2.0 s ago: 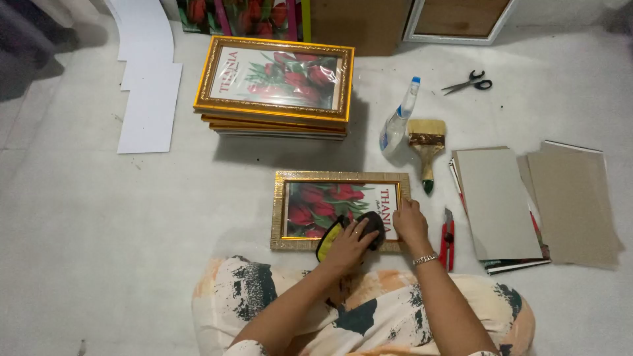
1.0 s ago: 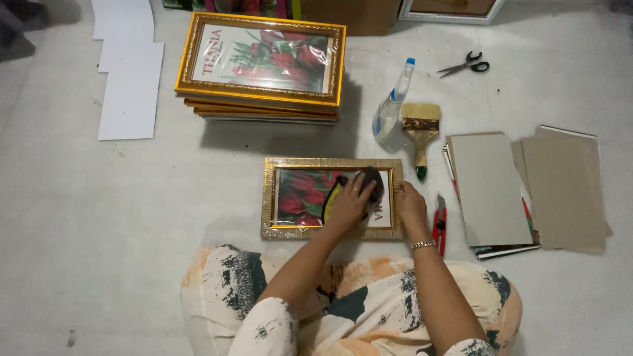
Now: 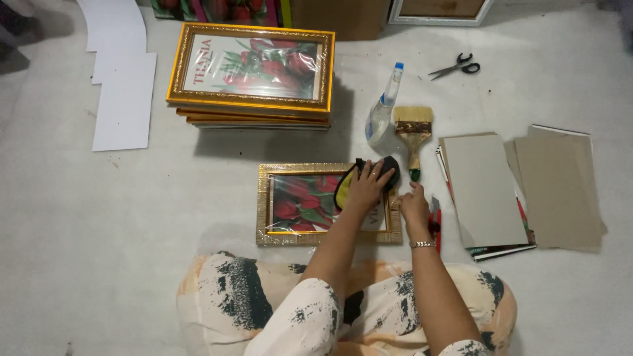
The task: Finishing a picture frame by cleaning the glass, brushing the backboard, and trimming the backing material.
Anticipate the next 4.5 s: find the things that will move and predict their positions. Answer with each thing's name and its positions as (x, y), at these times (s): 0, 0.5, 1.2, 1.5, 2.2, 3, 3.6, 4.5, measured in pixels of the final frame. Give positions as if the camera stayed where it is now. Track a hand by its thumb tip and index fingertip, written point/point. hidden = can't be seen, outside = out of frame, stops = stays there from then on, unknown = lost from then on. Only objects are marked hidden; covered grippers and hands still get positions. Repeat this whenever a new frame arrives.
black and yellow cloth: (367, 182) (346, 190) (321, 196) (315, 191) (295, 187) (280, 183) (278, 212) (319, 195)
left hand: (381, 187)/(393, 169) (356, 196)/(369, 179) (335, 205)/(344, 185) (330, 195)/(332, 172) (310, 191)/(308, 166) (297, 184)/(286, 162) (293, 215)/(289, 193) (334, 200)/(337, 180)
right hand: (410, 193)/(410, 184) (404, 196)/(401, 187) stops

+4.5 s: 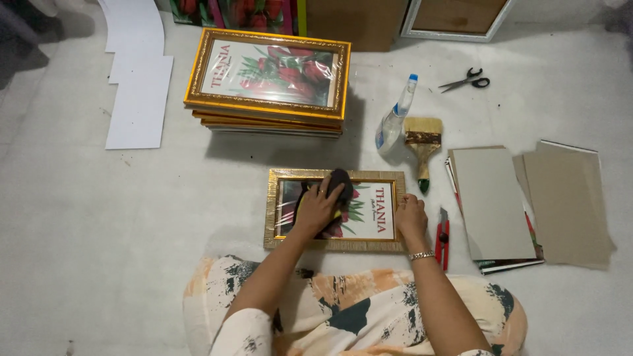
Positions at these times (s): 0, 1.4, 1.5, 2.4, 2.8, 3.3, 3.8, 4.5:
black and yellow cloth: (323, 200) (361, 225) (363, 201) (306, 195) (340, 211) (296, 210) (360, 231) (236, 218)
left hand: (338, 205)/(342, 185) (376, 239)/(385, 219) (375, 211)/(384, 191) (319, 199)/(311, 172) (356, 213)/(348, 188) (311, 214)/(302, 188) (374, 232)/(375, 208) (247, 214)/(243, 193)

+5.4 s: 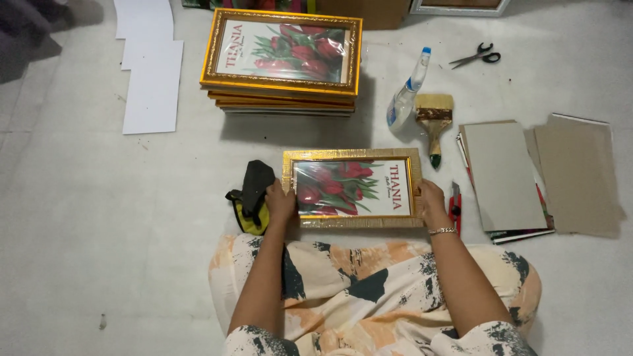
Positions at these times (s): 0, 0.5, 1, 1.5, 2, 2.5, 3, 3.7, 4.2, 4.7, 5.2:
pale gold picture frame: (352, 188) (360, 162) (361, 173) (359, 178) (356, 182) stops
wide wooden paintbrush: (434, 122) (434, 122) (434, 122) (434, 122) (434, 122) (433, 118) (453, 135) (458, 167) (434, 151) (431, 151) (428, 150)
left hand: (294, 192)/(279, 181) (283, 166)/(276, 152) (273, 177)/(277, 164) (286, 187)/(284, 175) (289, 194)/(287, 178) (277, 191)/(268, 171) (278, 193)/(277, 171) (288, 189)/(273, 175) stops
right hand: (418, 177)/(424, 176) (433, 162)/(442, 158) (450, 164)/(438, 162) (427, 177)/(431, 172) (420, 188)/(421, 179) (424, 166)/(422, 154) (458, 145)/(462, 137) (448, 164)/(449, 156) (423, 146)/(424, 132) (419, 145)/(420, 135) (416, 143)/(417, 134)

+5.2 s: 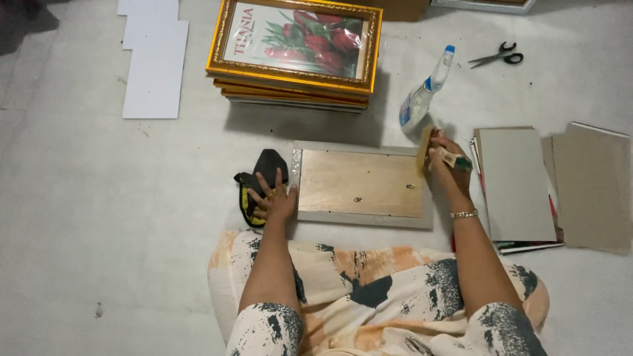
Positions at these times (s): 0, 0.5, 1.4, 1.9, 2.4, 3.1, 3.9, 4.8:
wide wooden paintbrush: (441, 154) (430, 203) (319, 196) (317, 177) (303, 158) (424, 177) (391, 164) (337, 179)
right hand: (432, 147)/(433, 138) (433, 213)/(424, 200) (313, 196)/(309, 188) (307, 171)/(312, 169) (307, 161)/(300, 150) (418, 184)/(418, 171) (382, 163)/(382, 153) (329, 180)/(327, 168)

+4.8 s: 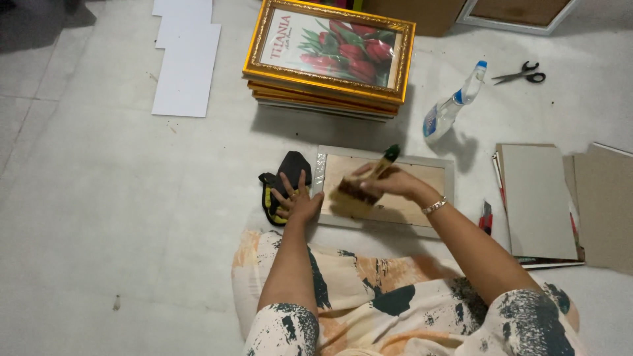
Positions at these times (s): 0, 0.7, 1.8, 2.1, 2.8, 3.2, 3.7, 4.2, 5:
wide wooden paintbrush: (362, 186) (344, 188) (364, 158) (465, 175) (327, 186) (387, 192) (415, 201) (360, 201) (353, 212)
left hand: (322, 192)/(303, 172) (310, 181)/(301, 171) stops
right hand: (355, 186)/(352, 175) (339, 194)/(334, 183) (358, 155)/(359, 147) (458, 174)/(465, 166) (318, 186)/(321, 173) (376, 188)/(383, 188) (402, 204)/(406, 195) (340, 200)/(344, 187) (346, 215)/(346, 200)

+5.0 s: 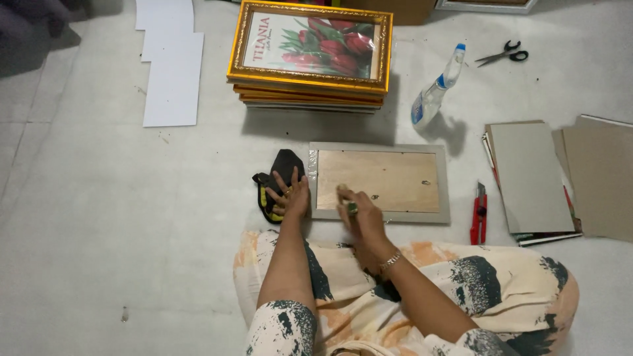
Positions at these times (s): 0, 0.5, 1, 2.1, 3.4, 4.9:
wide wooden paintbrush: (347, 203) (393, 198) (391, 202) (361, 161) (455, 172) (465, 143)
right hand: (341, 206)/(340, 191) (386, 200)/(386, 187) (384, 203)/(385, 190) (351, 160)/(359, 155) (448, 172)/(449, 163) (460, 229)/(481, 226)

